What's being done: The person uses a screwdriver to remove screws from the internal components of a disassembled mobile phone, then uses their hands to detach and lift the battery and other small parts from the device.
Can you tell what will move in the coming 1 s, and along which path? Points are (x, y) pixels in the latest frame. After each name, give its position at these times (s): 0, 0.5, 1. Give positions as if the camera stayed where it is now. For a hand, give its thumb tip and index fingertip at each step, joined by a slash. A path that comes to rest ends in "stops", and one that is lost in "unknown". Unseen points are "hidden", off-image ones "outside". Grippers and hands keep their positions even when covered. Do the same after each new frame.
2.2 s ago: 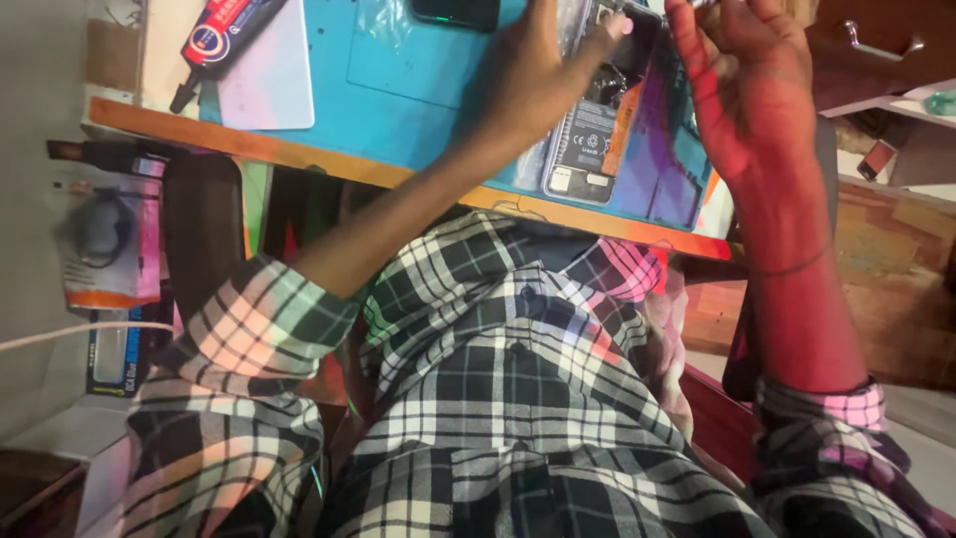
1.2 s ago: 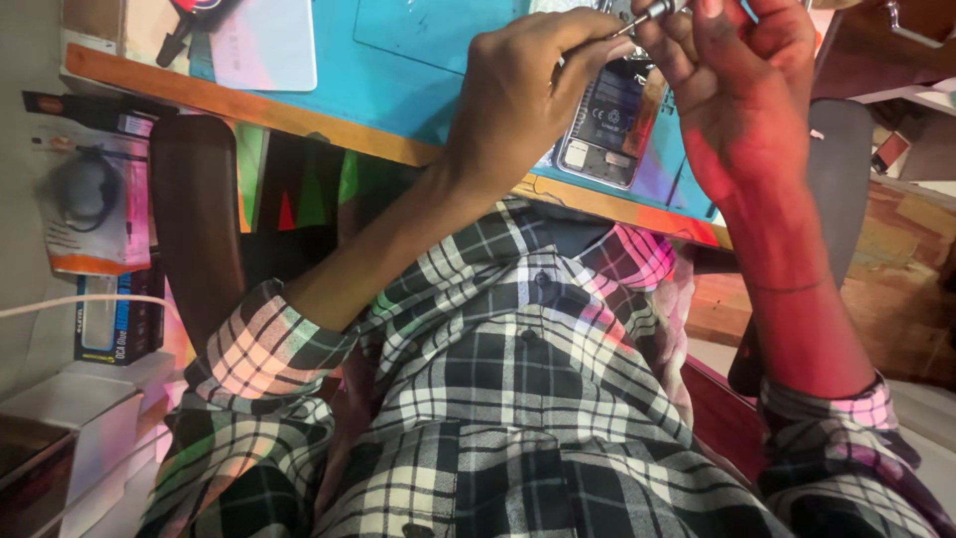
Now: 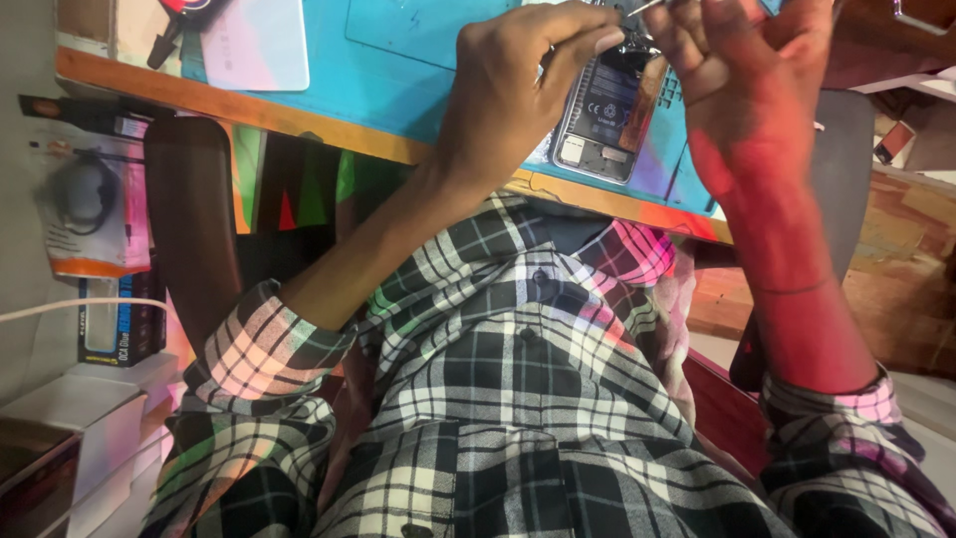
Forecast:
small precision screwdriver: (657, 3) (740, 9) (685, 57)
left hand: (616, 33)/(611, 17) (613, 76)/(613, 61) (595, 43)/(589, 43)
right hand: (723, 4)/outside outside (690, 40)/outside

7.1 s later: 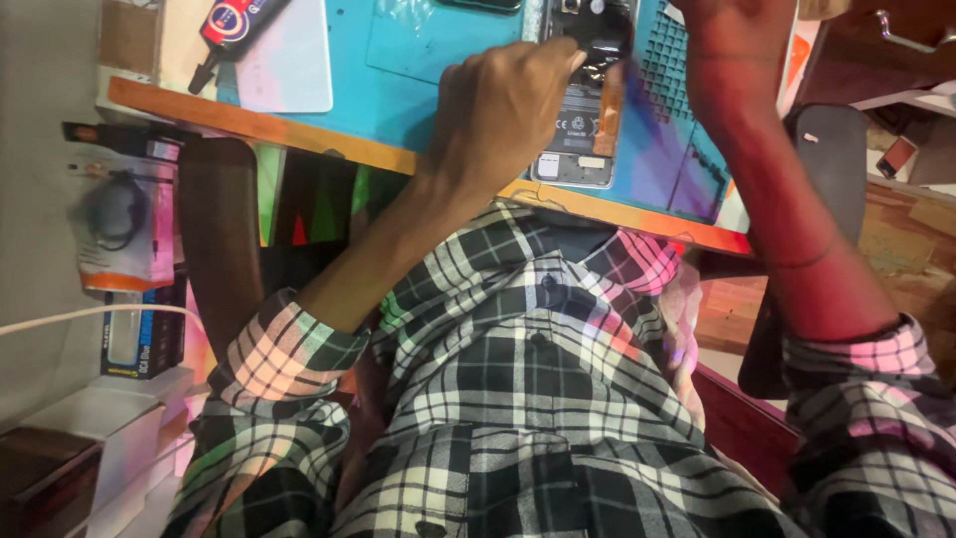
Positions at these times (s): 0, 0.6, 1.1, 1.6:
left hand: (571, 58)/(565, 57) (578, 40)/(568, 35) stops

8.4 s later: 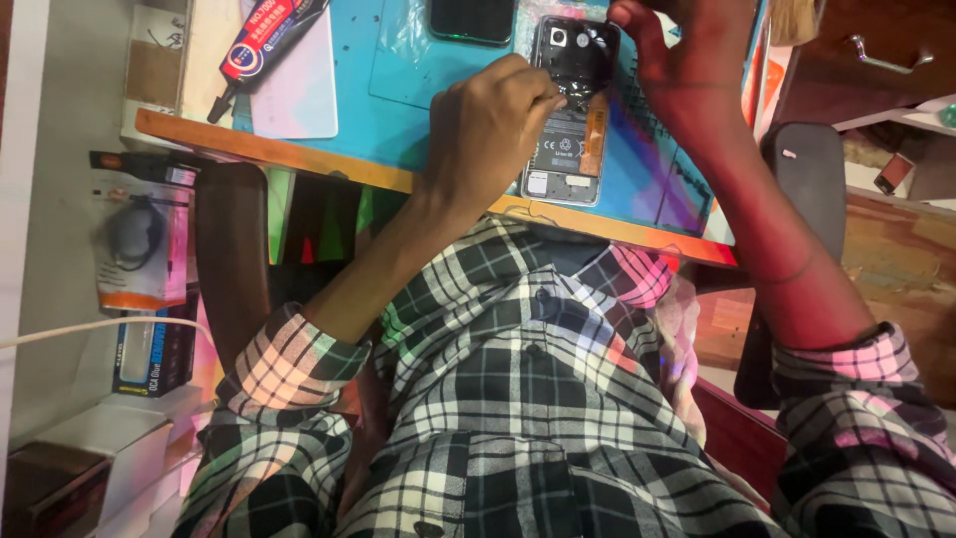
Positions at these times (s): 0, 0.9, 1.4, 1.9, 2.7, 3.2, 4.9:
left hand: (562, 100)/(548, 99) (559, 72)/(544, 68) (555, 70)/(541, 71) (564, 91)/(541, 22) (562, 99)/(537, 56) stops

